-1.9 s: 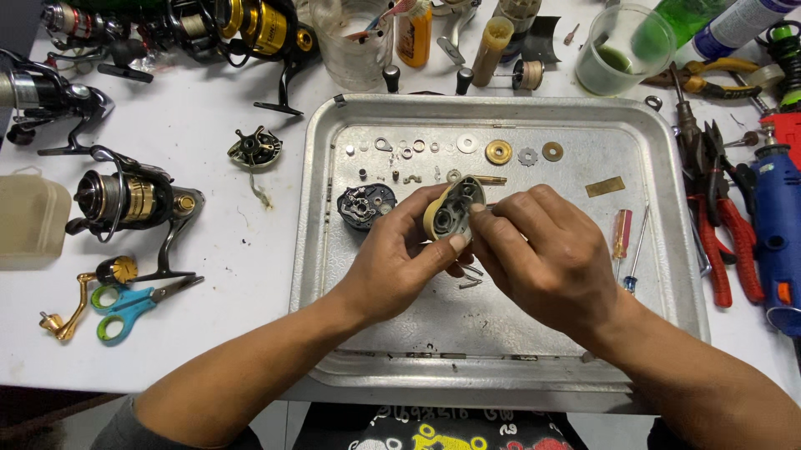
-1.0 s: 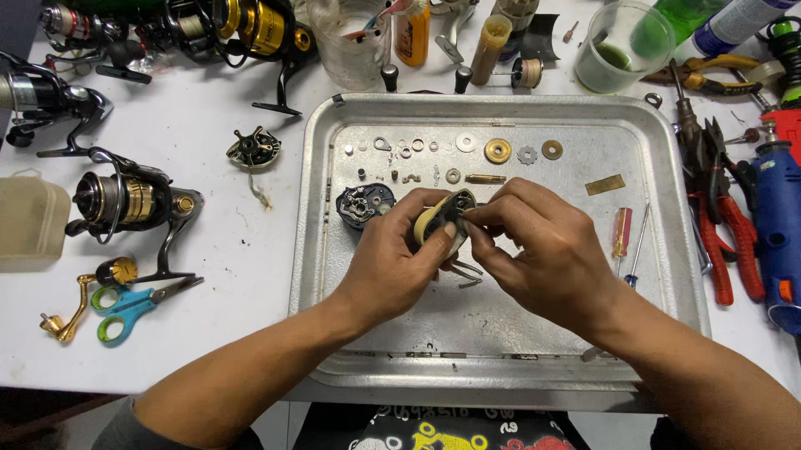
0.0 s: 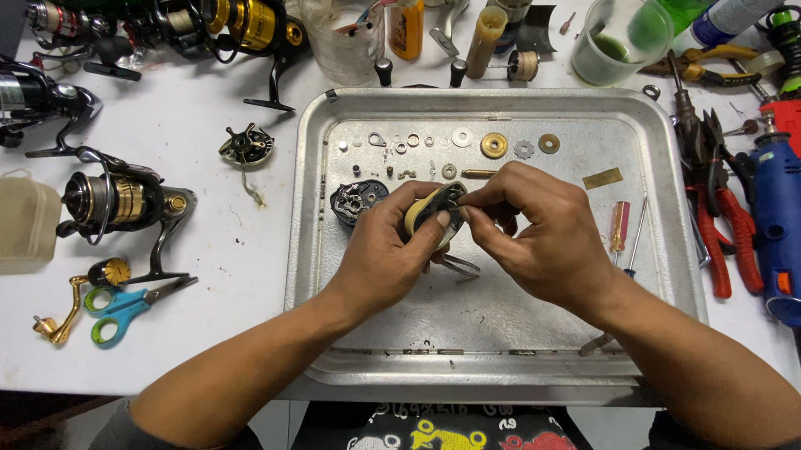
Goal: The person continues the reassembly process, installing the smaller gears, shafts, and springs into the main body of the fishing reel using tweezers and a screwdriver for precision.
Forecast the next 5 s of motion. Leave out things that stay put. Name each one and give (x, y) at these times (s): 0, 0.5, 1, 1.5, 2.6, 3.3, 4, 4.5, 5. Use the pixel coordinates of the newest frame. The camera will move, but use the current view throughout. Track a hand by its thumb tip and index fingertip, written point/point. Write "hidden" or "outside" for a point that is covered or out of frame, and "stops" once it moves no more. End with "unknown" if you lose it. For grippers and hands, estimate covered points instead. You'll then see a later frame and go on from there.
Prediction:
gold reel side cover: (434, 211) (426, 196) (403, 184) (382, 182) (392, 193) (403, 203) (427, 203) stops
small metal pin: hidden (551, 178) (519, 280) stops
left hand: (448, 216)/(454, 203) (438, 202)/(445, 188) (412, 183)/(418, 175) (392, 182)/(399, 175) (398, 195)/(410, 184) (387, 176)/(426, 182) (411, 197)/(428, 170) (408, 199)/(423, 169) (419, 221)/(433, 179)
right hand: (464, 209)/(469, 209) (565, 154)/(576, 177) (530, 272)/(528, 269) (609, 249)/(618, 238) (595, 206)/(598, 197) (535, 154)/(534, 143) unknown

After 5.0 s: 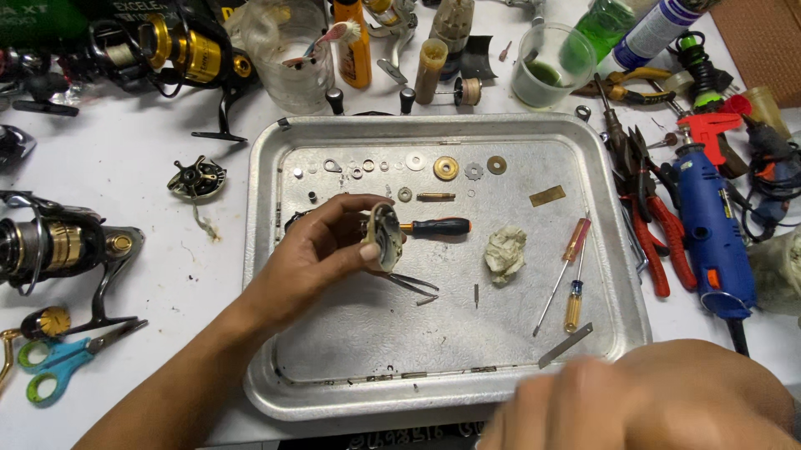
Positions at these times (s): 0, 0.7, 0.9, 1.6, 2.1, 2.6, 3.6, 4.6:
gold reel side cover: (383, 238) (391, 256) (394, 260) (399, 265) (396, 253) (387, 255) (374, 246) (375, 247)
left hand: (376, 251)/(388, 208) (401, 283)/(382, 207) (402, 288)/(388, 204) (405, 294)/(389, 200) (400, 280)/(384, 200) (402, 282)/(381, 206) (386, 240)/(379, 220) (386, 238)/(379, 222)

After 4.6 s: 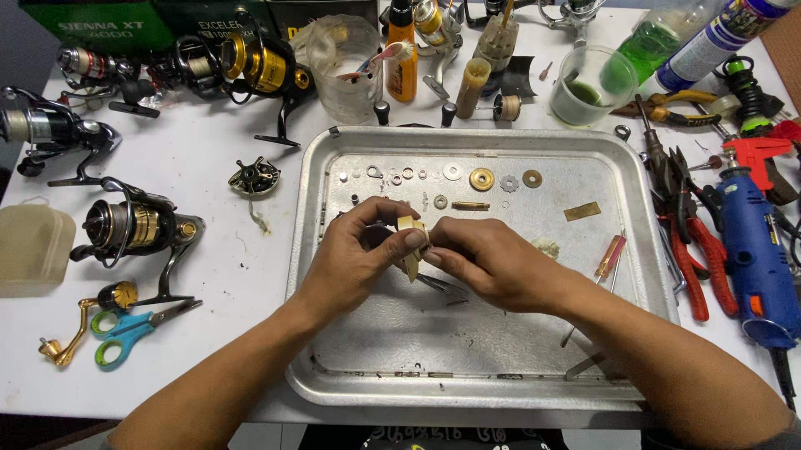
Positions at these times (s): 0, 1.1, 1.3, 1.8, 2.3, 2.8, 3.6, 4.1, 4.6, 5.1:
gold reel side cover: (411, 244) (412, 245) (412, 244) (412, 245) (390, 230) (371, 239) (390, 259) (386, 262) (381, 260) (370, 235)
small black knob cap: (428, 244) (431, 245) (431, 247) (430, 246) (454, 229) (443, 229) (425, 248) (427, 250) (428, 249) (500, 160)
left hand: (421, 236)/(415, 222) (422, 240)/(413, 222) (420, 240)/(412, 221) (421, 239)/(413, 220) (383, 206)/(399, 195) (390, 233)/(407, 218) (426, 253)/(425, 239) (428, 256)/(429, 240) (427, 255)/(433, 235) (389, 221)/(415, 209)
right hand: (429, 250)/(431, 259) (429, 254)/(433, 259) (426, 258)/(429, 255) (430, 257)/(429, 256) (458, 231)/(437, 220) (452, 225)/(423, 241) (438, 253)/(427, 250) (449, 255)/(433, 253) (442, 238)/(422, 250) (503, 164)/(497, 159)

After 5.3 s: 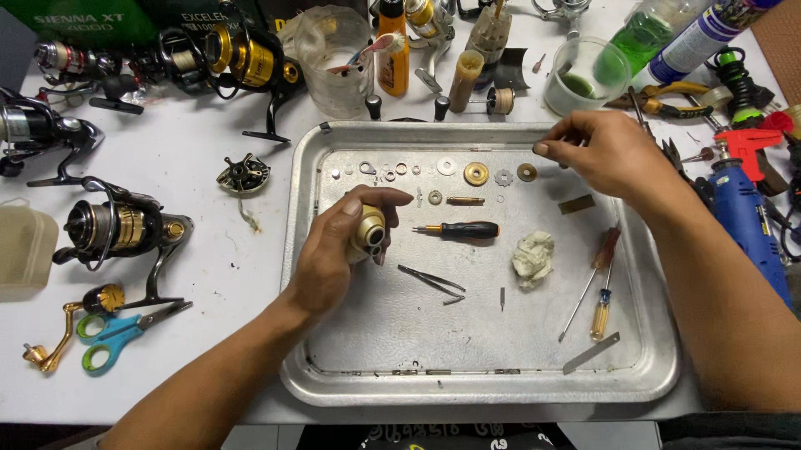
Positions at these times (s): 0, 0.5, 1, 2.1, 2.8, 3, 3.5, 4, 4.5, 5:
gold reel side cover: (367, 233) (370, 229) (376, 228) (364, 224) (369, 224) (367, 225) (346, 216) (339, 213) (335, 213) (344, 214)
black and orange screwdriver: (458, 230) (458, 230) (458, 230) (432, 248) (394, 252) (393, 251) (451, 245) (461, 256) stops
left hand: (354, 200)/(407, 202) (359, 194)/(402, 193) (354, 190)/(398, 190) (343, 186)/(391, 197) (353, 195)/(395, 202) (349, 190)/(392, 201) (313, 175)/(371, 182) (315, 180)/(364, 177) (311, 180)/(362, 175) (322, 183)/(370, 179)
right hand: (537, 148)/(543, 152) (552, 148)/(561, 155) (550, 161)/(546, 146) (446, 260)/(445, 231) (409, 266)/(408, 244) (408, 267)/(410, 239) (465, 255)/(461, 234) (398, 277)/(392, 270) (376, 281)/(367, 273) (533, 200)/(537, 188)

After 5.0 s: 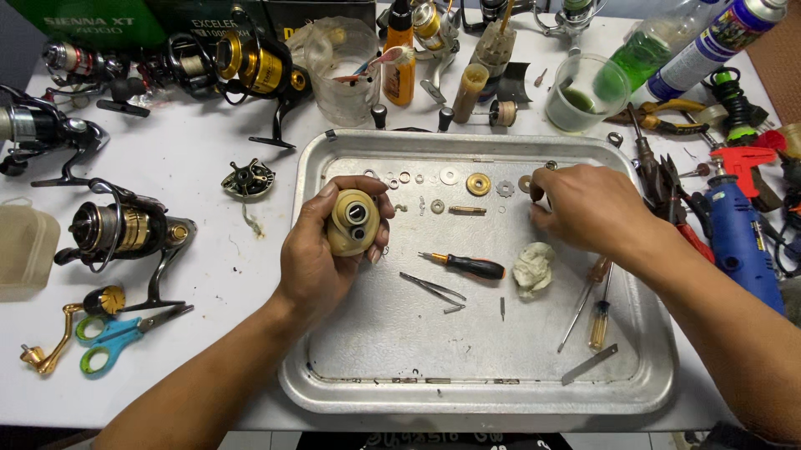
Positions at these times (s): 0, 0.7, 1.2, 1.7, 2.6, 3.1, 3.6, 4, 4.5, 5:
gold reel side cover: (353, 221) (367, 219) (392, 225) (417, 230) (430, 237) (432, 238) (425, 228) (426, 234) stops
left hand: (332, 190)/(379, 187) (344, 188)/(379, 178) (391, 228)/(372, 206) (386, 204)/(385, 205) (396, 225)/(390, 210) (405, 226)/(392, 209) (400, 223)/(382, 206) (406, 233)/(383, 214) (394, 219)/(392, 205) (407, 233)/(405, 211)
right hand: (537, 211)/(541, 199) (471, 222)/(476, 204) (414, 245)/(412, 219) (443, 213)/(433, 212) (453, 222)/(439, 210) (449, 211)/(432, 220) (444, 248)/(427, 204) (441, 256)/(420, 210) (475, 219)/(429, 201) (456, 227)/(432, 207)

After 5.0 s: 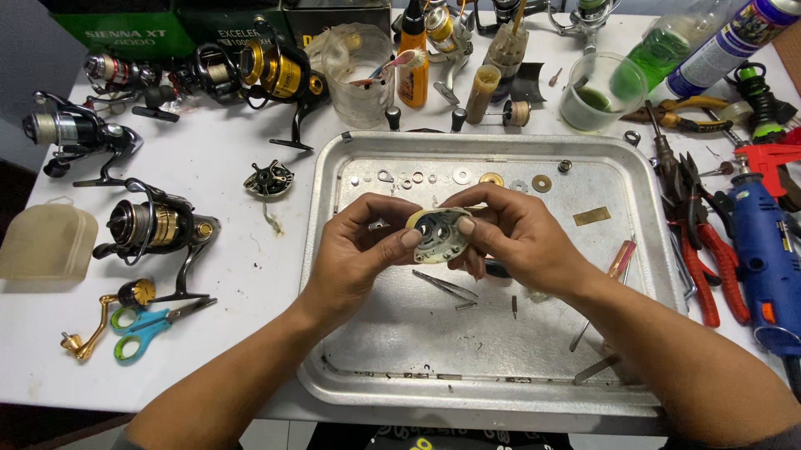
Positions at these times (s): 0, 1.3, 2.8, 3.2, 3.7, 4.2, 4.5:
gold reel side cover: (439, 235) (437, 235) (355, 300) (362, 300) stops
star-shaped drag wheel: (268, 176) (268, 176) (268, 176) (270, 177) (287, 171) (408, 262) (413, 261)
left hand: (415, 232)/(414, 211) (406, 220)/(417, 209) (265, 137)/(254, 149) (269, 179)/(260, 143) (309, 182)/(307, 124) (405, 276)/(428, 195) (404, 265)/(438, 203)
right hand: (463, 226)/(439, 207) (469, 229)/(444, 205) (364, 326)/(358, 277) (401, 313)/(405, 271) (425, 261)/(421, 230) (416, 287)/(405, 265) (422, 272)/(415, 249)

